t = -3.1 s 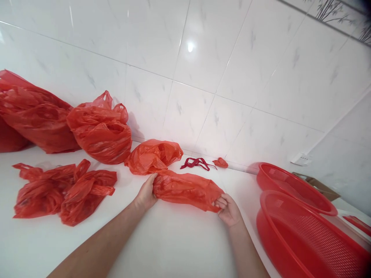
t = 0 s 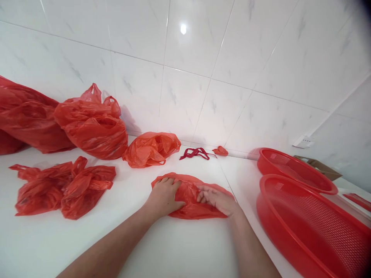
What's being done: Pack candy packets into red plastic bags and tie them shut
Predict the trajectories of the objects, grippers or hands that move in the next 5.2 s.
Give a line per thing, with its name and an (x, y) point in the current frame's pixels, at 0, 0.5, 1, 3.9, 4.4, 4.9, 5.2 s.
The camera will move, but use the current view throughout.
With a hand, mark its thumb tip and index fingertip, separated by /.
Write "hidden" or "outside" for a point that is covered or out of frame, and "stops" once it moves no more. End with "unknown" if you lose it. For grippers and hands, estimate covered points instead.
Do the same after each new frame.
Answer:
red plastic bag: (191, 197) (186, 188) (181, 181) (184, 183) stops
left hand: (186, 203)/(185, 185) (182, 191)/(183, 182) (181, 196)/(187, 188) (183, 199)/(185, 196) (183, 198)/(186, 196) (181, 208)/(188, 196) (181, 203)/(189, 198)
right hand: (206, 191)/(198, 188) (229, 174)/(223, 172) (234, 179)/(227, 177) outside outside outside/(343, 271) (287, 260)/(289, 241)

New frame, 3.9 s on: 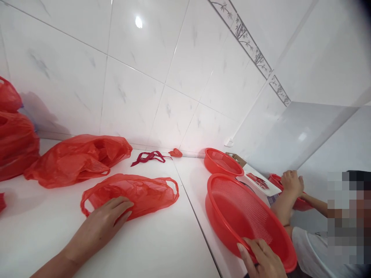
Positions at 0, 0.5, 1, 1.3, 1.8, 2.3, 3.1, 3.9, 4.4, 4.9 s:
red plastic bag: (132, 194) (135, 196) (134, 193) (135, 194) (136, 195) (144, 205) (142, 208) (143, 209) (142, 207) (143, 215)
left hand: (129, 213)/(133, 209) (129, 213)/(134, 209) (127, 224)/(137, 208) (127, 218)/(138, 209) (128, 216)/(134, 221) (132, 235)/(128, 243) (112, 196)/(107, 188) (94, 186)/(94, 180) (144, 240)/(140, 235) (134, 255)/(135, 266)
right hand: (244, 251)/(241, 242) (247, 252)/(240, 242) (239, 236)/(241, 225) (214, 233)/(216, 219) (151, 208)/(143, 203) (144, 195)/(146, 187) (140, 197)/(138, 191) (123, 223)/(121, 204) (128, 213)/(121, 203) (136, 210)/(127, 199)

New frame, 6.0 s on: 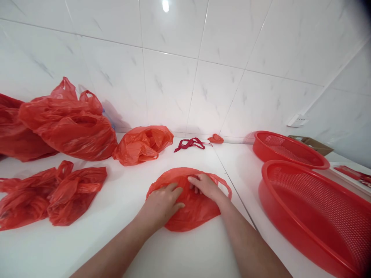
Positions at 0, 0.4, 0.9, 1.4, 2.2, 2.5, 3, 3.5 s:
red plastic bag: (187, 199) (185, 193) (187, 201) (185, 205) (180, 198) (175, 194) (174, 195) (181, 197)
left hand: (182, 201)/(179, 199) (180, 201)/(180, 194) (183, 229)/(190, 238) (174, 190)/(181, 189) (173, 201)/(172, 177) (187, 217)/(183, 212) (196, 224)/(196, 221) (160, 176)/(155, 169)
right hand: (189, 178)/(191, 188) (190, 192)/(185, 180) (192, 188)/(192, 192) (184, 196)/(181, 194) (191, 179)/(190, 172) (184, 182)/(183, 181) (176, 202)/(170, 186) (178, 192)/(172, 185)

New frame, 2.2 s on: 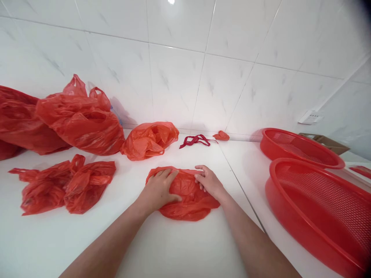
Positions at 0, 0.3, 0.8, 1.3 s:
left hand: (178, 195)/(178, 173) (193, 211)/(188, 206) (202, 217)/(201, 215) (166, 171)/(161, 164)
right hand: (197, 175)/(195, 168) (190, 177)/(188, 176) (182, 196)/(176, 181) (183, 187)/(178, 180)

